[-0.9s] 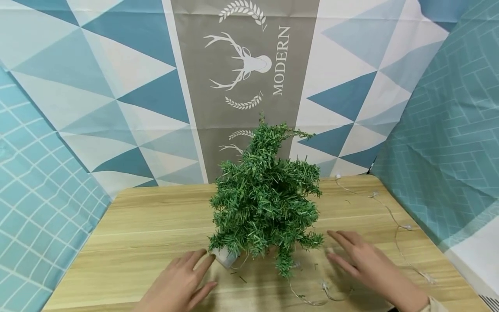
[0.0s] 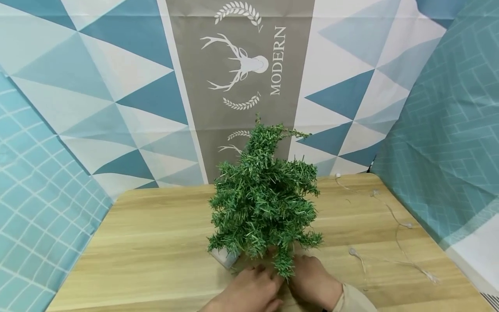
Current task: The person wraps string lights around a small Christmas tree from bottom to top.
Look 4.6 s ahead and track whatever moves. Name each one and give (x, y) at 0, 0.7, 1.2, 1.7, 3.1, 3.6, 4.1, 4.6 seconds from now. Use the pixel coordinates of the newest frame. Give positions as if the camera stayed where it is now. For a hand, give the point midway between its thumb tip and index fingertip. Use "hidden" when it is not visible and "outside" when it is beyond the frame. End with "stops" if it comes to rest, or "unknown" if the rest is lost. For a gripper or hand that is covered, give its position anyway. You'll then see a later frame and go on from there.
string lights with battery box: (353, 253) (354, 254) (295, 281) (313, 277) (322, 263) (328, 237) (332, 219) (331, 216)
left hand: (276, 297) (272, 286) (271, 294) (271, 299) (276, 282) (275, 266) (268, 261) (269, 262)
right hand: (285, 269) (276, 279) (297, 291) (304, 292) (332, 270) (339, 239) (337, 222) (340, 206)

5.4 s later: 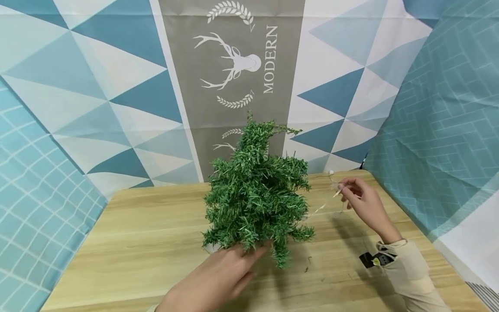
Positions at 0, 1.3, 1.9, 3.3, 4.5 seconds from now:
string lights with battery box: (323, 206) (329, 165) (320, 149) (284, 139) (206, 154)
left hand: (258, 263) (162, 159) (166, 125) (227, 138) (169, 154)
right hand: (338, 186) (336, 126) (312, 111) (267, 131) (302, 173)

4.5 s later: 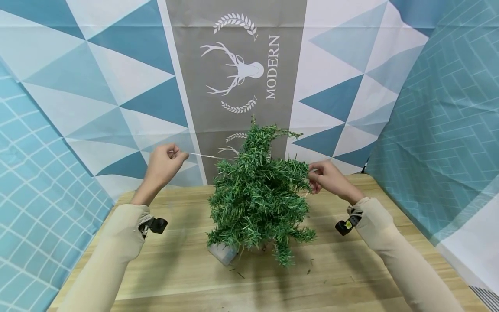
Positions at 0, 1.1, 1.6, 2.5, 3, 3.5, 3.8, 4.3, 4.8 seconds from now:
string lights with battery box: (211, 157) (176, 219) (173, 222) (194, 227) (196, 228) (198, 230) (193, 244) (216, 256) (234, 257)
small green Christmas tree: (259, 196) (259, 196) (258, 194) (257, 190) stops
left hand: (175, 157) (168, 186) (169, 178) (160, 221) (162, 210) (171, 208) (178, 217) (206, 238) (220, 244)
right hand: (303, 176) (293, 174) unknown

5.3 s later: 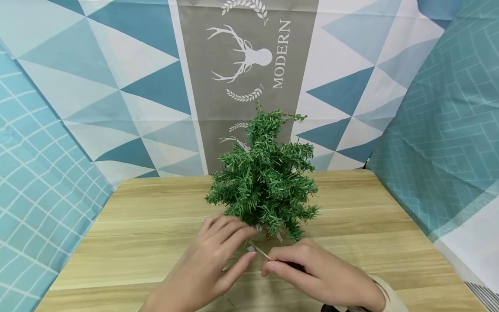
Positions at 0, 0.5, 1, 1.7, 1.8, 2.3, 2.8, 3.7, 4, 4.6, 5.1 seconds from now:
string lights with battery box: (256, 249) (263, 246) (281, 223) (286, 209) (287, 207) (276, 238) (275, 241) (269, 238) (298, 251) (339, 226) (317, 227)
left hand: (251, 243) (242, 241) (237, 222) (236, 214) (236, 214) (248, 212) (247, 227) (244, 234) (266, 264) (253, 224) (259, 215)
right hand: (265, 275) (282, 269) (314, 242) (332, 197) (331, 194) (313, 222) (273, 283) (269, 274) (314, 262) (441, 189) (383, 177)

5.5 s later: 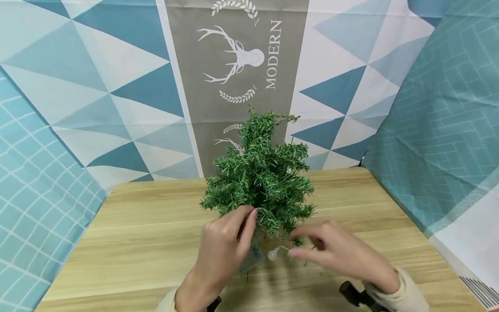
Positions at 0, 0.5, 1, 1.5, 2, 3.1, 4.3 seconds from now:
string lights with battery box: (273, 247) (279, 244) (285, 247) (286, 226) (302, 211) (311, 206) (318, 213)
left hand: (252, 214) (246, 211) (253, 217) (262, 224) (250, 215) (244, 210) (230, 200)
right hand: (288, 246) (305, 254) (306, 234) (297, 233) (356, 205) (415, 191) (353, 202)

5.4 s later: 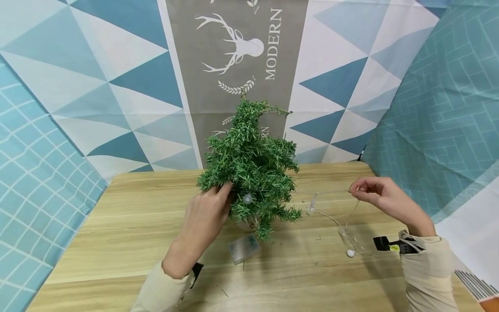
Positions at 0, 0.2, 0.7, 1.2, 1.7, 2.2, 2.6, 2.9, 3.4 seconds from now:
string lights with battery box: (313, 205) (312, 204) (311, 202) (307, 183) (310, 179) (304, 144) (295, 129) (284, 124) hidden
left hand: (226, 193) (227, 197) (216, 214) (183, 193) (176, 189) (173, 156) (186, 120) (207, 99) unknown
right hand: (351, 191) (350, 183) (343, 169) (333, 151) (309, 162) (313, 115) (302, 96) (279, 92) unknown

